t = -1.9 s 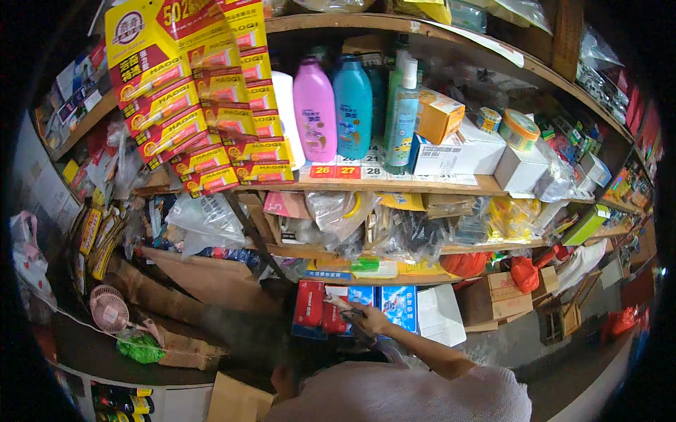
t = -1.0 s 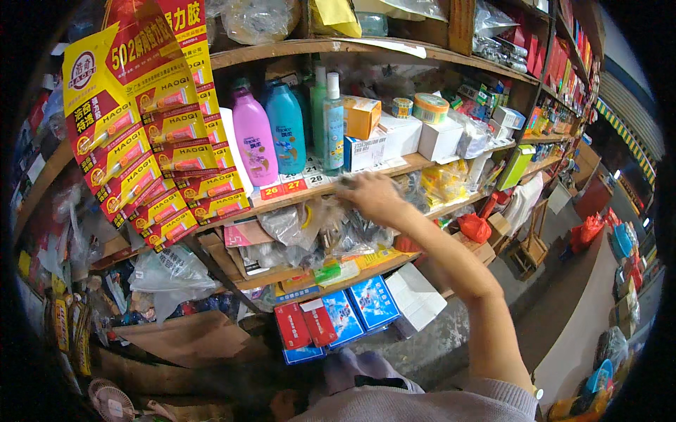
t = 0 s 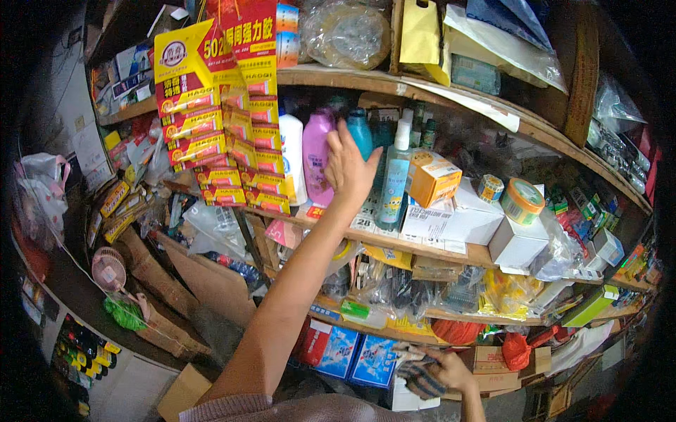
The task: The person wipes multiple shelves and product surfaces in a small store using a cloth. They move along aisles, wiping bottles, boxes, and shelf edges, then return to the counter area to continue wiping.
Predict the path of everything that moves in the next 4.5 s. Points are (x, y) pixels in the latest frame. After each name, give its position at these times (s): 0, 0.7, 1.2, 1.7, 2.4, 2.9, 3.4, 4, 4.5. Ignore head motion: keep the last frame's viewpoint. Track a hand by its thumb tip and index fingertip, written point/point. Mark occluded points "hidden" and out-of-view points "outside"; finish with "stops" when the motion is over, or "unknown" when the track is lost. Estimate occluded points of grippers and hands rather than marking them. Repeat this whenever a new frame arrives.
striped cleaning cloth: (419, 373) (415, 350) (384, 279) (389, 284) (336, 328) (349, 348) (342, 349) (337, 351) (358, 300)
teal shampoo bottle: (360, 137) (358, 177) (359, 307) (358, 320) (321, 253) (361, 174) (370, 175) stops
left hand: (376, 152)/(342, 124) (376, 195)/(342, 161) (363, 331)/(364, 275) (373, 336)/(375, 292) (341, 285)/(321, 228) (380, 185)/(353, 143) (355, 165)/(326, 130) (346, 162)/(307, 129) (362, 311)/(357, 278)
right hand: (430, 368)/(422, 348) (428, 344)/(431, 324) (380, 281)/(385, 258) (399, 277)/(396, 262) (344, 329)/(352, 308) (353, 349)/(357, 335) (345, 350)/(348, 334) (339, 352)/(344, 335) (370, 304)/(394, 279)

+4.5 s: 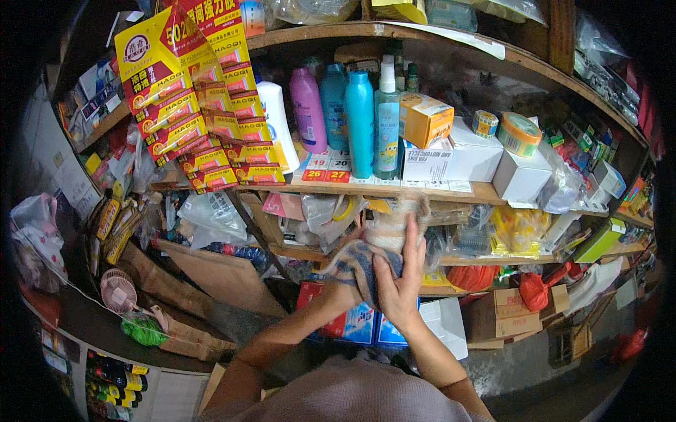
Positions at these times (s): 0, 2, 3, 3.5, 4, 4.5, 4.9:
striped cleaning cloth: (372, 256) (369, 313) (379, 317) (363, 314) (372, 321) (412, 232) (387, 204)
pink shampoo bottle: hidden (318, 218) (334, 124) stops
white bottle with blue pump: (277, 127) (277, 127) (277, 127) (262, 118) (273, 119) (312, 170) (363, 251)
left hand: (377, 268)/(366, 234) (356, 239)/(304, 192) (311, 155)/(305, 125) (294, 131)/(237, 116) (300, 128)/(258, 113) (324, 197)/(272, 162) (360, 297)/(353, 224)
right hand: (385, 259)/(405, 228) (363, 301)/(359, 294) (365, 316)/(367, 313) (350, 320)/(351, 313) (359, 323)/(359, 314) (375, 245)/(382, 220) (391, 211)/(379, 206)

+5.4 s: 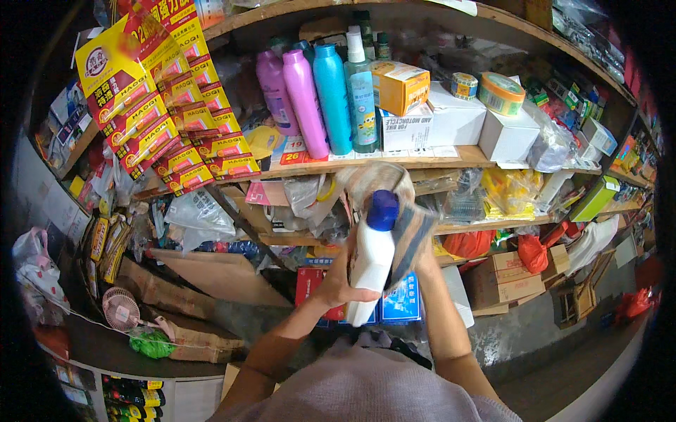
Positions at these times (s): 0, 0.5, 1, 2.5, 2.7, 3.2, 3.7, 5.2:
striped cleaning cloth: (399, 216) (412, 199) (358, 254) (424, 317) (431, 304) (422, 302) (400, 300) (373, 264)
white bottle with blue pump: (371, 256) (352, 248) (330, 249) (401, 298) stops
white bottle with blue pump: hidden hidden hidden (207, 120) (208, 116) (216, 115) (130, 186) (352, 268)
left hand: (374, 296)/(360, 228) (354, 277)/(322, 218) (348, 278)/(309, 227) (215, 140)/(191, 130) (226, 135)/(192, 128) (240, 134)/(211, 129) (160, 194)/(138, 187) (351, 281)/(344, 267)
right hand: (388, 227)/(384, 209) (412, 233)/(399, 221) (373, 264)/(373, 245) (404, 300)/(416, 286) (426, 280)/(435, 270) (425, 274)/(432, 267) (405, 268)/(401, 267) (335, 272)/(320, 249)

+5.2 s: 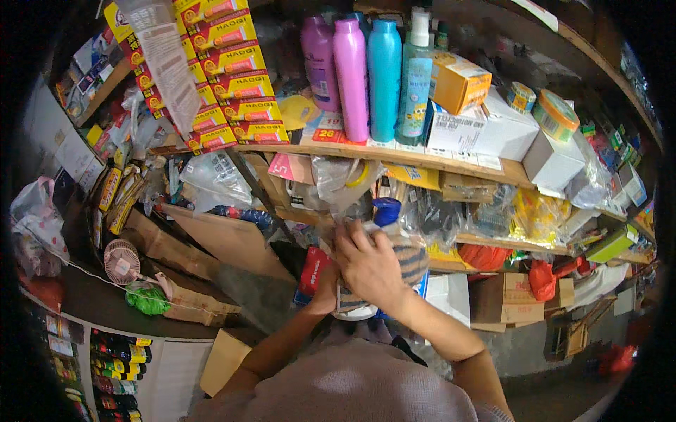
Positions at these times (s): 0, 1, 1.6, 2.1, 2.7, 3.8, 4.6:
striped cleaning cloth: (393, 264) (389, 275) (392, 305) (406, 307) (419, 305) (453, 281) (411, 243)
pink shampoo bottle: (320, 64) (320, 64) (320, 64) (320, 64) (320, 64) (299, 78) (382, 272)
white bottle with blue pump: (370, 264) (364, 289) (307, 108) (278, 66) (282, 57) (272, 53) (272, 53)
left hand: (365, 275)/(359, 258) (366, 314)/(363, 275) (333, 131)/(299, 109) (302, 83)/(262, 78) (303, 88)/(267, 82) (324, 108)/(288, 77) (369, 303)/(389, 245)
right hand: (351, 265)/(341, 238) (384, 227)/(371, 238) (411, 268)/(395, 271) (428, 276)/(413, 278) (444, 273)/(429, 274) (487, 270)/(470, 253) (419, 214)/(408, 213)

